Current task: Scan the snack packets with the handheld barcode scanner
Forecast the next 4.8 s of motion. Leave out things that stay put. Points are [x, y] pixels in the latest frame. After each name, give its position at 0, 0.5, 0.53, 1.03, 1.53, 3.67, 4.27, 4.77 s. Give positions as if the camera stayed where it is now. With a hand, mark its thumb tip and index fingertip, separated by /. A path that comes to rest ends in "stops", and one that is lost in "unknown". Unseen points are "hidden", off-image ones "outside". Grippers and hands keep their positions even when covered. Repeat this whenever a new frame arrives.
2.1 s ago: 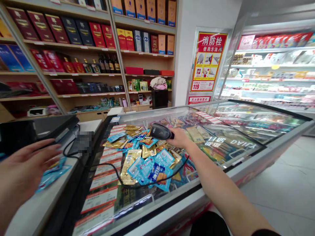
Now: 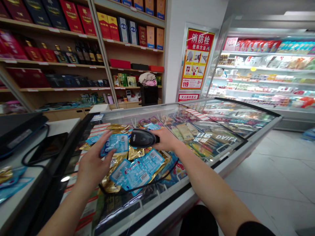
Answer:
black handheld barcode scanner: [143, 138] [142, 139] [142, 139] [142, 139] [142, 139] [148, 131] [146, 133] [137, 143]
gold snack packet: [110, 182] [110, 182] [110, 182] [110, 182] [110, 182] [114, 160] [104, 147] [112, 145]
left hand: [114, 147]/[111, 132] [115, 148]/[112, 132] [115, 148]/[112, 133] [115, 148]/[112, 132] [115, 148]/[111, 133] [115, 158]/[107, 161] [109, 152]/[104, 144] [115, 153]/[112, 149]
right hand: [150, 146]/[148, 141] [149, 148]/[147, 142] [149, 148]/[147, 142] [150, 147]/[148, 142] [149, 147]/[148, 142] [154, 139]/[153, 134] [152, 141]/[151, 136] [146, 150]/[143, 145]

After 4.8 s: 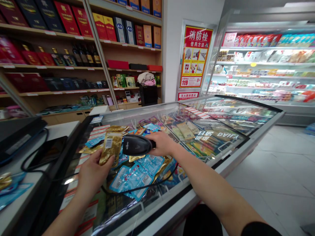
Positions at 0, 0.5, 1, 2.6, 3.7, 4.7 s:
black handheld barcode scanner: [137, 145] [137, 145] [137, 144] [148, 131] [148, 130] [146, 132]
gold snack packet: [111, 147] [112, 147] [112, 147] outside stops
gold snack packet: hidden hidden hidden [98, 149] [121, 131] [125, 134]
left hand: [114, 155]/[111, 151] [114, 156]/[111, 150] [113, 156]/[111, 150] [68, 146]/[67, 139] [116, 138]/[120, 137] [122, 142]/[125, 140]
right hand: [146, 152]/[143, 146] [146, 152]/[142, 145] [145, 152]/[143, 146] [154, 140]/[152, 136] [154, 138]/[152, 134] [152, 141]/[149, 135]

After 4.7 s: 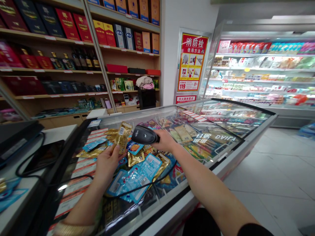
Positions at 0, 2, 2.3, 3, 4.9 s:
black handheld barcode scanner: [144, 135] [148, 132] [148, 131] [149, 129] [138, 143]
gold snack packet: [123, 138] hidden outside stops
blue snack packet: [135, 147] [135, 147] [135, 147] [127, 138] hidden
right hand: [150, 144]/[147, 138] [152, 141]/[151, 135] [153, 139]/[152, 134] [153, 138]/[153, 133] [145, 152]/[143, 146]

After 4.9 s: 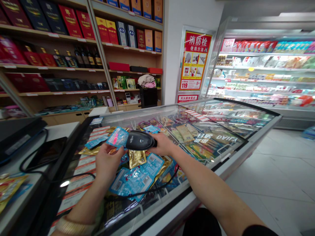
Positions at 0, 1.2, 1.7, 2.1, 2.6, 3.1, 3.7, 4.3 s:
black handheld barcode scanner: [140, 141] [148, 132] [149, 130] [149, 130] [148, 132] [143, 140] [139, 143] [139, 143]
blue snack packet: [96, 142] [96, 142] [97, 141] [99, 139] [101, 137] [110, 142] [112, 147] [112, 148]
right hand: [147, 150]/[145, 145] [153, 141]/[152, 138] [154, 140]/[152, 135] [153, 140]/[154, 136] [153, 142]/[152, 138] [150, 148]/[148, 143] [147, 151]/[145, 144] [147, 152]/[146, 146]

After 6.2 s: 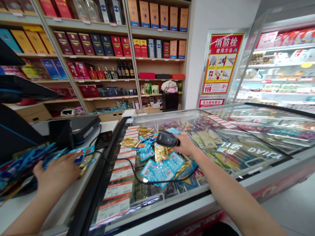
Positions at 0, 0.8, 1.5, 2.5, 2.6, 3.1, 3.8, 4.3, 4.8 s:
gold snack packet: [129, 142] [133, 143] [125, 141] [138, 144] [138, 144] [138, 144] [87, 159] [52, 197] [56, 191]
left hand: [85, 162]/[87, 157] [126, 150]/[133, 139] [125, 149]/[120, 146] [138, 149]/[135, 147] [137, 149]/[135, 146] [137, 149]/[135, 146] [83, 168]/[82, 162] [32, 208]/[39, 208] [52, 192]/[62, 181]

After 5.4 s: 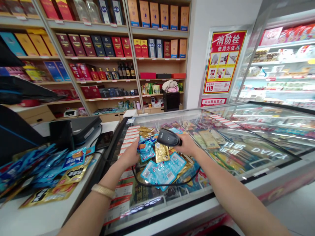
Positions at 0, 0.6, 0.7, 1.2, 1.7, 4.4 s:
black handheld barcode scanner: [169, 138] [168, 139] [168, 139] [167, 141] [165, 144] [169, 138]
blue snack packet: [144, 146] [142, 150] [142, 149] [140, 144] [142, 146] [44, 195]
left hand: [136, 154]/[141, 139] [134, 157]/[139, 147] [135, 155]/[139, 148] [137, 146]/[138, 145] [139, 148]/[138, 141] unknown

